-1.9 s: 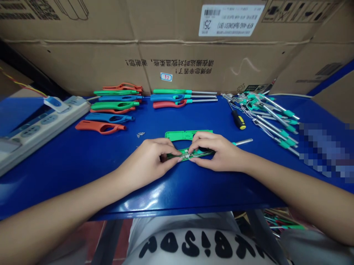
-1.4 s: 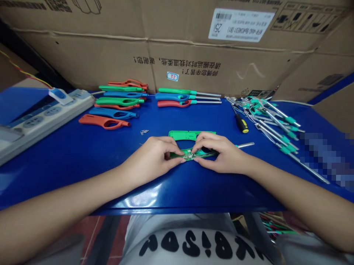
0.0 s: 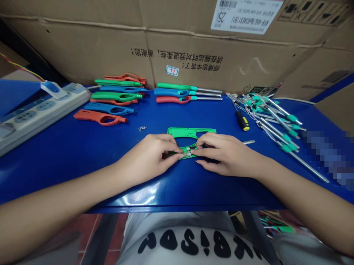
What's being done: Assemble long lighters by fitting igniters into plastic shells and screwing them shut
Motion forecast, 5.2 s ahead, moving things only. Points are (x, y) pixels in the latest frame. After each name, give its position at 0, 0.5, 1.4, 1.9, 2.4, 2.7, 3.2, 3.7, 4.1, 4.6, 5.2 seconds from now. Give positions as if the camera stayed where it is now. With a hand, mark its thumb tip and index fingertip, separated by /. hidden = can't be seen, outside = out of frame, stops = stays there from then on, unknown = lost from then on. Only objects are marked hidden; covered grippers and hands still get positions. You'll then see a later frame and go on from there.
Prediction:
green lighter body with igniter and metal tube: (189, 152) (190, 152) (193, 151) (193, 151) (195, 151) (197, 150) (195, 153) (195, 153) (194, 152) (193, 145) (195, 145)
green lighter shell half: (190, 132) (190, 132) (190, 132) (190, 132) (191, 133) (192, 131) (193, 141) (192, 149) (192, 150) (191, 143) (191, 143)
left hand: (183, 155)/(186, 156) (184, 155)/(188, 156) (185, 154)/(185, 154) (184, 154)/(187, 157) (184, 155)/(188, 156) (184, 155)/(189, 152) (183, 150)/(187, 139) (183, 159)/(188, 150) (181, 160)/(186, 150) (184, 152)/(183, 145) (185, 153)/(190, 136)
right hand: (199, 161)/(192, 155) (200, 156)/(194, 155) (211, 154)/(212, 153) (211, 152)/(212, 153) (215, 139)/(205, 138) (212, 137)/(211, 136) (209, 144)/(201, 131) (207, 156)/(201, 145) (206, 157)/(200, 145) (208, 146)/(206, 143) (211, 141)/(204, 143)

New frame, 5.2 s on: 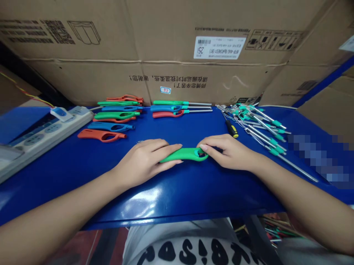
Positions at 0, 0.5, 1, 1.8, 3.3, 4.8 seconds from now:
green lighter body with igniter and metal tube: (187, 155) (186, 156) (188, 151) (183, 143) (191, 157) (201, 161)
green lighter shell half: (185, 153) (185, 155) (187, 149) (181, 143) (189, 156) (197, 160)
black and yellow screwdriver: (231, 129) (231, 129) (231, 129) hidden (231, 124) (215, 121)
left hand: (179, 163)/(182, 147) (181, 165)/(184, 156) (179, 159)/(184, 153) (174, 152)/(177, 145) (177, 163)/(183, 150) (186, 168)/(185, 149)
right hand: (201, 150)/(196, 153) (201, 154)/(197, 154) (203, 151)/(202, 148) (214, 140)/(212, 137) (222, 129)/(228, 123) (221, 105)/(217, 118)

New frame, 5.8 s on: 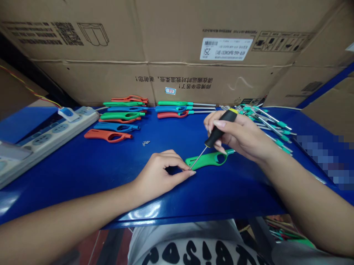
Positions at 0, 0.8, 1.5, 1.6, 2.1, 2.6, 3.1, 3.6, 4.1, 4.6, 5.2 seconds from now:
black and yellow screwdriver: (217, 131) (214, 125) (210, 130) (210, 130) (210, 133) (202, 134) (205, 137) (202, 138) (203, 138) (216, 137) (214, 141)
left hand: (195, 173)/(192, 174) (197, 177)/(195, 154) (194, 173)/(198, 155) (194, 172)/(198, 156) (195, 172)/(198, 157) (195, 173)/(198, 158) stops
right hand: (212, 122)/(212, 130) (200, 141)/(210, 102) (198, 148)/(206, 110) (198, 148)/(206, 110) (198, 150)/(204, 112) (197, 154)/(193, 112) (196, 152)/(192, 118) (209, 140)/(190, 117) (201, 144)/(188, 118) (201, 148)/(204, 124) (204, 145)/(204, 124)

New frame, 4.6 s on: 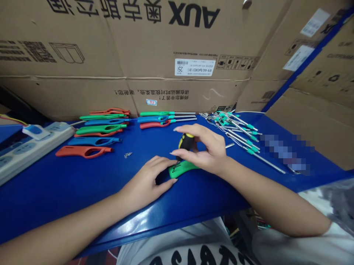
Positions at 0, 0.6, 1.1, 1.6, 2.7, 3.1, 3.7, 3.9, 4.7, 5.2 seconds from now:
green lighter body with igniter and metal tube: (186, 167) (186, 167) (185, 167) (188, 166) (184, 168) (184, 168) (188, 166) (186, 168) (175, 149) (156, 130)
green lighter shell half: (185, 167) (184, 167) (184, 167) (186, 166) (183, 168) (182, 168) (186, 167) (184, 168) (173, 149) (154, 130)
black and yellow screwdriver: (185, 144) (184, 148) (186, 151) (179, 146) (181, 147) (181, 154) (178, 146) (184, 152) (222, 118) (212, 128)
left hand: (175, 178)/(179, 165) (176, 179)/(179, 166) (176, 180)/(181, 166) (176, 180)/(180, 167) (176, 179)/(181, 167) (176, 179)/(180, 168) (178, 179)/(182, 166) (179, 178)/(182, 167) (158, 152)/(165, 147) (146, 136)/(147, 131)
right hand: (174, 155)/(174, 134) (176, 152)/(174, 134) (180, 153)/(171, 135) (187, 144)/(167, 126) (176, 150)/(168, 130) (177, 154)/(166, 137) (175, 143)/(164, 133) (178, 149)/(170, 140) (213, 117)/(217, 120) (208, 130)/(210, 128)

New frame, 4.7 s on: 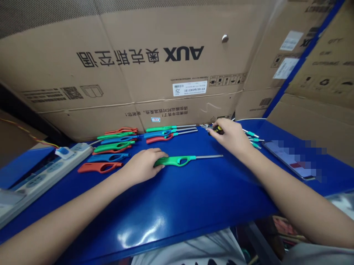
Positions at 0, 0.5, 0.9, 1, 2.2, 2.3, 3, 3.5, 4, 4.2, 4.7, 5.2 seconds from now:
green lighter body with igniter and metal tube: (177, 160) (160, 144) stops
green lighter shell half: (175, 160) (158, 144) stops
black and yellow screwdriver: (217, 129) (212, 138) (212, 138) (211, 139) (212, 135) (210, 138) stops
green lighter shell half: (113, 146) (113, 146) (113, 146) (113, 146) (116, 142) (122, 141) (179, 169) (175, 162) (177, 166) (174, 163) stops
green lighter shell half: hidden hidden hidden hidden (117, 144) (123, 143) (180, 172) (177, 168) (183, 184) (183, 182) (184, 180) (182, 176)
left hand: (162, 164)/(169, 159) (151, 150)/(152, 145) (152, 148)/(151, 143) (150, 146)/(149, 140) (120, 146)/(118, 144) (126, 147)/(126, 144) (169, 178)/(174, 164) (169, 175)/(171, 158) (172, 176)/(172, 166) (179, 201)/(180, 176) (174, 189)/(178, 180) (172, 184)/(174, 178)
right hand: (210, 129)/(214, 131) (208, 141)/(210, 139) (209, 142)/(211, 139) (208, 143)/(210, 138) (207, 136)/(208, 128) (201, 140)/(200, 130) (195, 172)/(194, 171) (193, 157)/(194, 158) (194, 167)/(207, 167) (205, 142)/(212, 146) (231, 133)/(235, 136) (232, 148)/(235, 150)

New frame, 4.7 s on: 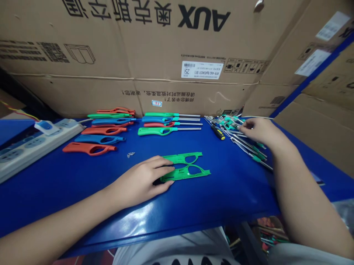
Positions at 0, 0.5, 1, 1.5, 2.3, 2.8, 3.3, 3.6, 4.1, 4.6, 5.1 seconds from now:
green lighter shell half: (184, 173) (182, 169) (178, 168) (178, 167) (174, 172) stops
igniter with metal tube and wires: (260, 161) (257, 160) (225, 158) (226, 158) (188, 170) (183, 174) (170, 161) (173, 168) (186, 150) (187, 160) (188, 155)
left hand: (172, 182)/(177, 172) (170, 177)/(173, 170) (166, 174)/(168, 168) (167, 174)/(171, 167) (176, 177)/(179, 167) (176, 177)/(178, 175) (166, 163)/(166, 162) (173, 169)/(172, 168) (162, 150)/(168, 157) (166, 156)/(168, 150) (169, 162)/(169, 155)
right hand: (238, 129)/(242, 132) (237, 145)/(240, 147) (204, 156)/(207, 155) (223, 164)/(226, 160) (186, 176)/(185, 170) (184, 180)/(183, 175) (200, 163)/(199, 160) (189, 177)/(187, 168) (195, 155)/(196, 155) (197, 162)/(199, 161) (198, 158)/(199, 156)

